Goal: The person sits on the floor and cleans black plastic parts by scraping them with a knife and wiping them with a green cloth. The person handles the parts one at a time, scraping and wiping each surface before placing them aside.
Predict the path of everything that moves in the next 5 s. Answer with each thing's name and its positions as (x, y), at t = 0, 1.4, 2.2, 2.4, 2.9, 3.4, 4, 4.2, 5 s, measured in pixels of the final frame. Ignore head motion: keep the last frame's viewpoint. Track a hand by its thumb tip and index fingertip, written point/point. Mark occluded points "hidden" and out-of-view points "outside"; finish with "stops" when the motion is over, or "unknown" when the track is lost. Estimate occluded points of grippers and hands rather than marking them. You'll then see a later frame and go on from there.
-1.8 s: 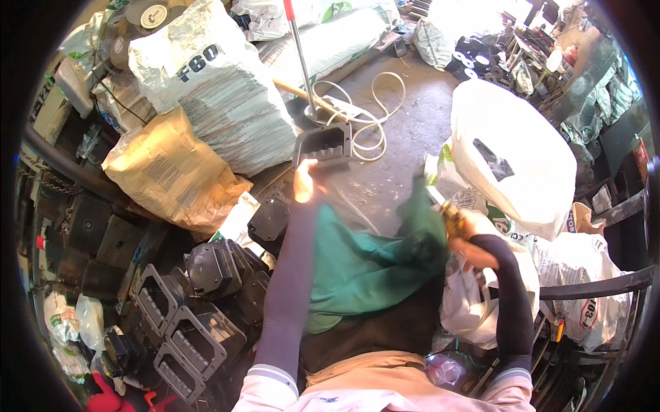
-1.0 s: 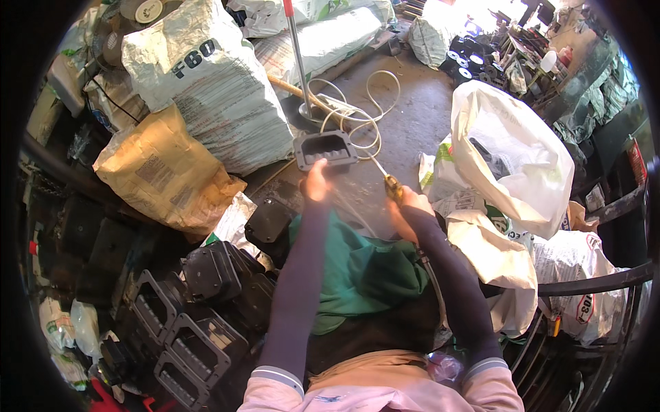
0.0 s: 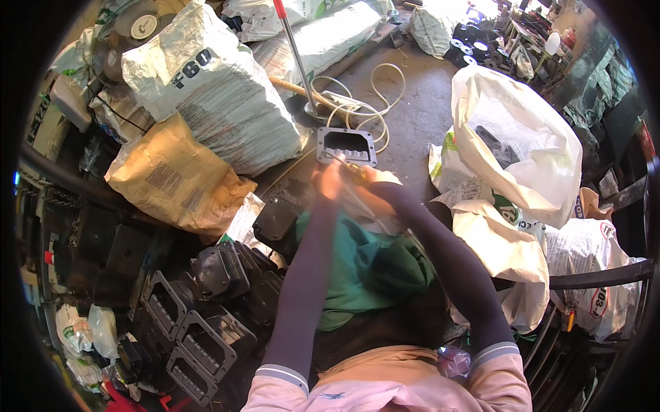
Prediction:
black plastic recessed handle housing: (346, 147) (348, 156) (346, 156) (339, 158) (334, 159) (346, 156) (345, 158) (341, 156) (339, 155)
brass air blow gun with long nozzle: (363, 174) (379, 176) (367, 171) (380, 177) (390, 189) (373, 175) (385, 171) (392, 189) (406, 182)
left hand: (338, 156)/(338, 153) (334, 155)/(338, 157) (336, 156)/(331, 158) (332, 161)/(320, 159) (329, 158)/(317, 159) (331, 154)/(339, 158) (335, 162)/(328, 157) (332, 159)/(324, 154) (328, 158)/(324, 153)
right hand: (352, 185)/(357, 174) (374, 188)/(378, 194) (363, 181)/(368, 174) (378, 186)/(386, 181) (387, 198)/(393, 195) (369, 186)/(366, 190) (379, 186)/(384, 182) (388, 199)/(393, 196) (404, 195)/(404, 188)

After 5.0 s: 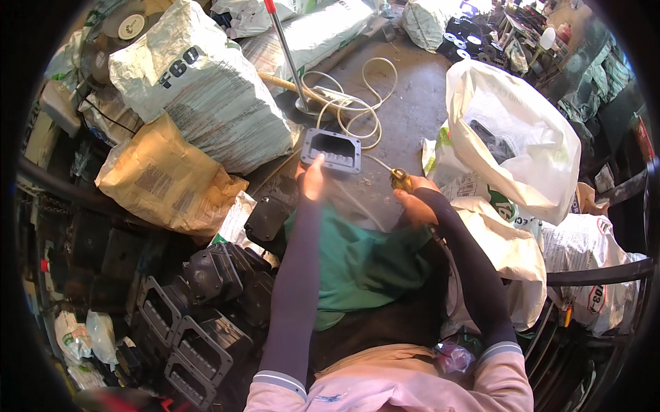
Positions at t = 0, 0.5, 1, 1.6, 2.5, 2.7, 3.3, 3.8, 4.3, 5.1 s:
black plastic recessed handle housing: (331, 151) (329, 148) (335, 148) (330, 146) (363, 151) (378, 169) (368, 176) (329, 151) (322, 149) (323, 146)
brass air blow gun with long nozzle: (400, 179) (389, 190) (363, 173) (378, 186) (421, 157) (422, 153) (416, 161) (384, 196) (366, 179) (403, 167)
left hand: (320, 155)/(315, 150) (318, 153)/(311, 148) (321, 156)/(318, 152) (328, 159)/(303, 146) (349, 173)/(349, 149) (361, 193)/(365, 169) (337, 176)/(349, 170) (322, 153)/(298, 154) (327, 156)/(297, 155) (326, 157)/(306, 147)
right hand: (398, 193)/(398, 186) (389, 200)/(393, 194) (359, 187)/(363, 178) (373, 197)/(375, 191) (410, 162)/(416, 168) (413, 164)/(408, 162) (408, 177)/(404, 163) (379, 216)/(385, 204) (364, 197)/(373, 183) (391, 184)/(400, 179)

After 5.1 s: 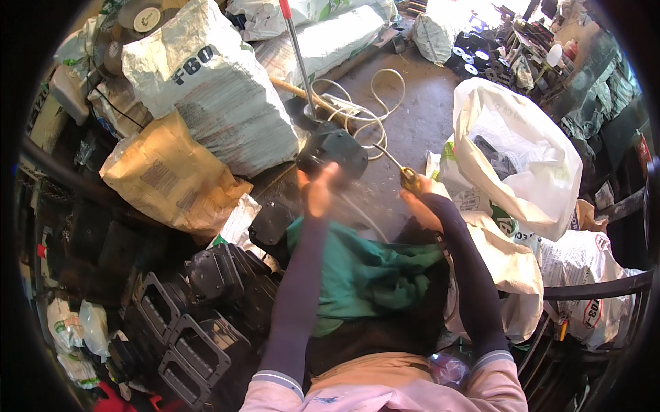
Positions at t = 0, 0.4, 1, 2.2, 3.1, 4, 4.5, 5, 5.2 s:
black plastic recessed handle housing: (332, 154) (328, 161) (330, 160) (341, 168) (321, 166) (361, 184) (355, 204) (348, 229) (356, 224)
brass air blow gun with long nozzle: (409, 179) (368, 224) (378, 208) (424, 206) (385, 231) (408, 188) (392, 194) (376, 227) (397, 202)
left hand: (334, 165)/(315, 154) (317, 162)/(313, 159) (329, 163)/(315, 157) (332, 193)/(320, 161) (310, 167)/(300, 166) (325, 188)/(340, 172) (317, 177)/(352, 185) (319, 190)/(340, 205) (322, 202)/(338, 204)
right hand: (398, 196)/(406, 191) (368, 239)/(378, 232) (375, 227)/(383, 216) (416, 220)/(421, 204) (382, 245)/(391, 235) (399, 208)/(392, 183) (397, 214)/(389, 186) (393, 245)/(375, 213) (392, 232)/(391, 191)

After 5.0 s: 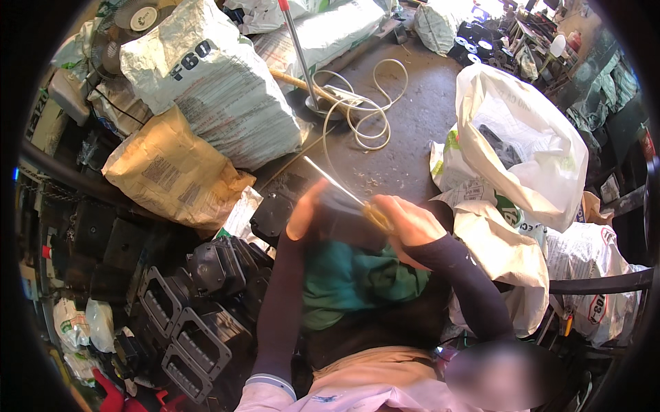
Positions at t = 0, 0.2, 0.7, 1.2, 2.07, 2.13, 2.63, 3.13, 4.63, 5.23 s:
black plastic recessed handle housing: (349, 219) (356, 214) (322, 152) (331, 148) (340, 156) (342, 156) (347, 154) (346, 157) (340, 162) (339, 163)
brass air blow gun with long nozzle: (376, 216) (398, 190) (427, 197) (383, 199) (386, 190) (383, 191) (392, 176) (377, 190) (375, 191) (385, 178)
left hand: (319, 180)/(341, 195) (323, 192)/(339, 193) (301, 170)/(314, 166) (324, 169)/(323, 154) (317, 164)/(320, 160) (317, 164)/(320, 161) (323, 158)/(320, 158) (336, 161)/(326, 149) (307, 161)/(306, 165) (296, 160)/(315, 175)
right hand: (394, 235)/(376, 202) (393, 221)/(391, 180) (419, 211)/(419, 198) (377, 209)/(390, 195) (377, 203)/(383, 190) (377, 205)/(381, 192) (387, 177)/(387, 186) (373, 205)/(380, 202) (368, 198)/(374, 209) (375, 186)/(377, 189)

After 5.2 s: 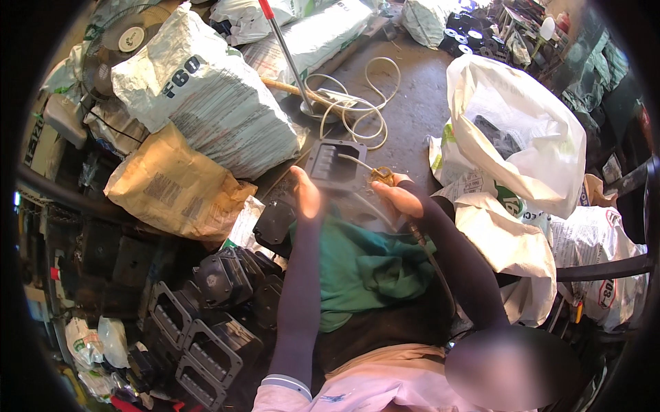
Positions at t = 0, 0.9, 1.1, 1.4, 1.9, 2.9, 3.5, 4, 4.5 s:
black plastic recessed handle housing: (336, 167) (345, 166) (353, 169) (351, 167) (342, 167) (321, 165) (323, 167) (335, 170) (337, 169)
brass air blow gun with long nozzle: (383, 178) (390, 190) (384, 191) (374, 196) (386, 201) (385, 211) (377, 213) (366, 205) (384, 178)
left hand: (293, 167)/(314, 180) (306, 164)/(315, 168) (313, 166)/(322, 167) (310, 164)/(323, 158) (307, 165)/(316, 160) (298, 167)/(296, 165) (279, 172)/(289, 171) (284, 167)/(309, 163) (293, 166)/(309, 167)
right hand: (373, 187)/(375, 190) (384, 196)/(384, 203) (379, 192)/(376, 200) (375, 199)/(367, 209) (380, 212)/(376, 217) (383, 224)/(396, 217) (368, 227)/(382, 212) (362, 214)/(376, 202) (372, 195)/(387, 186)

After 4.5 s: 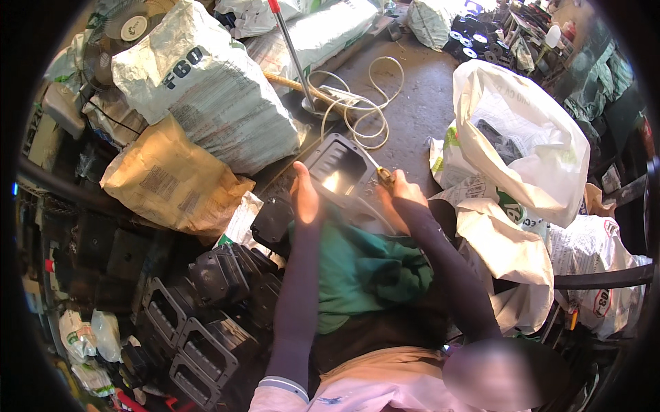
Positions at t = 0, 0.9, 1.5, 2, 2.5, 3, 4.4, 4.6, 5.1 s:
brass air blow gun with long nozzle: (387, 179) (379, 184) (373, 200) (393, 203) (395, 208) (383, 219) (378, 172) (364, 200) (377, 217)
left hand: (294, 163)/(310, 165) (298, 166)/(315, 164) (302, 165)/(310, 161) (335, 173)/(322, 160) (331, 172)/(313, 161) (303, 165)/(305, 168) (299, 167)/(305, 166) (298, 167)/(307, 168) (289, 167)/(307, 167)
right hand: (374, 196)/(389, 187) (379, 180)/(369, 192) (365, 209)/(365, 220) (384, 219)/(395, 209) (392, 221)/(406, 213) (380, 226)/(395, 213) (367, 183)/(375, 178) (359, 214)/(371, 204) (374, 232)/(390, 217)

